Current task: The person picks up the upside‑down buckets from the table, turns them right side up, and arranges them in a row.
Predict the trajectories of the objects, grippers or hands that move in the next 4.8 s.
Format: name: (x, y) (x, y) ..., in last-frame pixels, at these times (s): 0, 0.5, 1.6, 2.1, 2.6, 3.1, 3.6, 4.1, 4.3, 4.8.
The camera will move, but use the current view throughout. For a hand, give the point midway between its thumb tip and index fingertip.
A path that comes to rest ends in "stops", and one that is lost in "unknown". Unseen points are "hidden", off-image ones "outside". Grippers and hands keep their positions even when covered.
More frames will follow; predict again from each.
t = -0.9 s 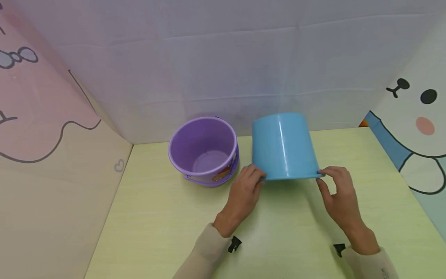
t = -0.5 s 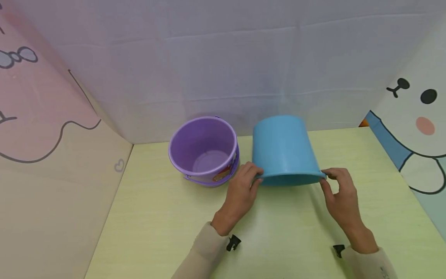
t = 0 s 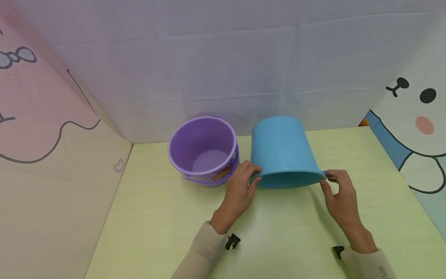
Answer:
blue plastic bucket: (284, 153) (284, 153) (283, 156) (286, 160) (288, 163) (288, 163) (290, 164) (292, 165) (292, 163) (293, 158)
left hand: (261, 176) (260, 175) (255, 175) (256, 173) (255, 172) (253, 172) (252, 171) (252, 168) (251, 166) (254, 164)
right hand: (322, 177) (321, 176) (309, 180) (316, 180) (321, 178) (321, 177) (326, 172) (328, 170) (329, 167) (328, 162)

